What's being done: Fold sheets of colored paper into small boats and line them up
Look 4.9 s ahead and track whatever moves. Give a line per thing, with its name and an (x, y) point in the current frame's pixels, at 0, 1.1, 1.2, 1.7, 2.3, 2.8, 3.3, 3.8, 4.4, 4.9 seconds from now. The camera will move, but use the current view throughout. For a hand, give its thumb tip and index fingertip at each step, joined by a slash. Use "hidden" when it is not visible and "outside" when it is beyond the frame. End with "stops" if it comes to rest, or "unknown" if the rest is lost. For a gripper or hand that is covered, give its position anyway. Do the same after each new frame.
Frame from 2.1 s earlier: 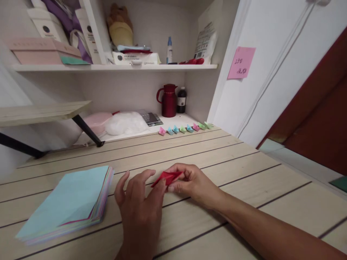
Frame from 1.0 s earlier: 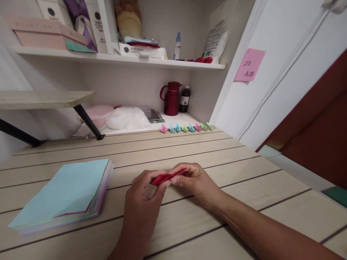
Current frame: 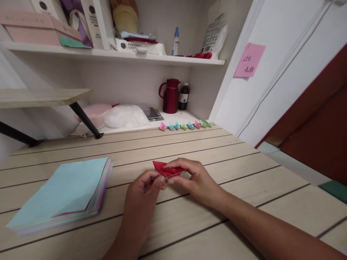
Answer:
red paper boat: (168, 170) (168, 173) (169, 173) (168, 173) (168, 173) (169, 174) (170, 177) (168, 171) (168, 173) (169, 177)
left hand: (164, 176)/(165, 178) (165, 178)/(162, 183) (165, 179)/(162, 184) (162, 178)/(160, 183) (164, 179)/(161, 184) (164, 179)/(163, 185) (166, 181)/(167, 188) (160, 176)/(156, 182) (163, 177)/(163, 170) (163, 174)/(164, 168)
right hand: (167, 180)/(164, 172) (169, 177)/(171, 178) (169, 176)/(172, 174) (168, 180)/(170, 172) (168, 179)/(170, 176) (170, 177)/(168, 175) (171, 172)/(176, 178) (169, 176)/(172, 174) (171, 174)/(173, 178) (173, 169)/(172, 180)

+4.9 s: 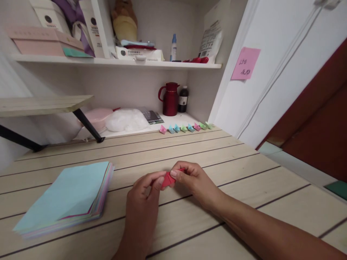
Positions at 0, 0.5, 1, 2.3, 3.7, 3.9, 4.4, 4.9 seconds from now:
red paper boat: (169, 180) (169, 174) (170, 184) (166, 181) (170, 173) (170, 193) (171, 243) (170, 246)
left hand: (163, 177)/(164, 172) (159, 171)/(163, 178) (168, 176)/(165, 195) (161, 173)/(162, 195) (146, 167)/(162, 168) (163, 173)/(174, 181) (138, 171)/(150, 167) (141, 176)/(149, 175)
right hand: (172, 172)/(172, 182) (170, 165)/(173, 176) (171, 165)/(172, 189) (164, 181)/(163, 191) (174, 174)/(168, 175) (170, 182)/(165, 179) (170, 174)/(170, 178) (159, 222)/(161, 217)

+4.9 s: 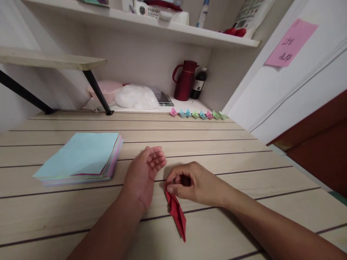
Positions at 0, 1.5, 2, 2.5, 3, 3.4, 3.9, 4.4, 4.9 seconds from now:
red paper boat: (176, 212) (170, 158) (172, 162) (173, 163) (173, 164) (174, 161) (175, 161) (178, 166) (179, 168)
left hand: (151, 149)/(160, 149) (171, 161)/(166, 150) (172, 165)/(172, 151) (170, 168)/(178, 152) (170, 168)/(177, 155) (166, 153)/(167, 152) (165, 162)/(173, 158) (170, 164)/(173, 169) (169, 170)/(174, 171)
right hand: (166, 191)/(167, 188) (182, 158)/(178, 155) (181, 159)/(177, 159) (176, 168)/(171, 157) (176, 166)/(171, 165) (178, 159)/(177, 163) (178, 160)/(176, 162) (177, 164)/(175, 164) (181, 169)/(178, 168)

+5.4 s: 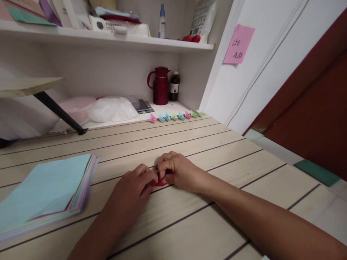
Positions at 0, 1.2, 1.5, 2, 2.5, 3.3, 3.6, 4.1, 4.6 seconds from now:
red paper boat: (161, 180) (161, 174) (154, 169) (152, 169) (151, 169) (148, 144) (145, 137) (139, 123) (141, 121)
left hand: (151, 183)/(157, 186) (148, 181)/(154, 182) (141, 178)/(146, 180) (138, 183)/(144, 170) (137, 181)/(140, 158) (128, 167)/(132, 160) (132, 167)/(138, 166) (134, 168)/(142, 169) (134, 170)/(144, 171)
right hand: (165, 179)/(162, 182) (165, 166)/(169, 170) (166, 160)/(159, 160) (166, 167)/(161, 165) (163, 177)/(162, 171) (156, 149)/(155, 149) (153, 141)/(150, 140) (144, 126)/(144, 127) (143, 123)/(145, 124)

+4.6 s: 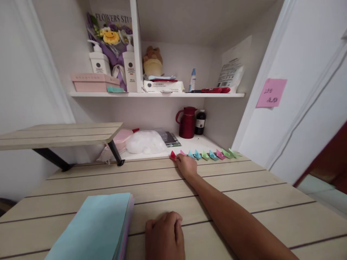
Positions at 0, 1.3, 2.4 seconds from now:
right hand: (176, 159)/(177, 160) (185, 155)/(182, 157) (178, 161)/(177, 160)

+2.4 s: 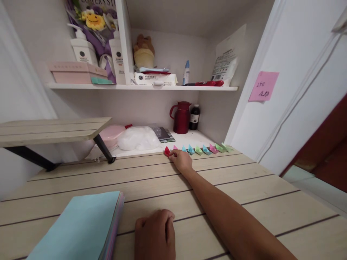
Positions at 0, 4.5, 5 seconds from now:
right hand: (170, 157)/(170, 156) (223, 161)/(223, 157) (214, 163)/(208, 160)

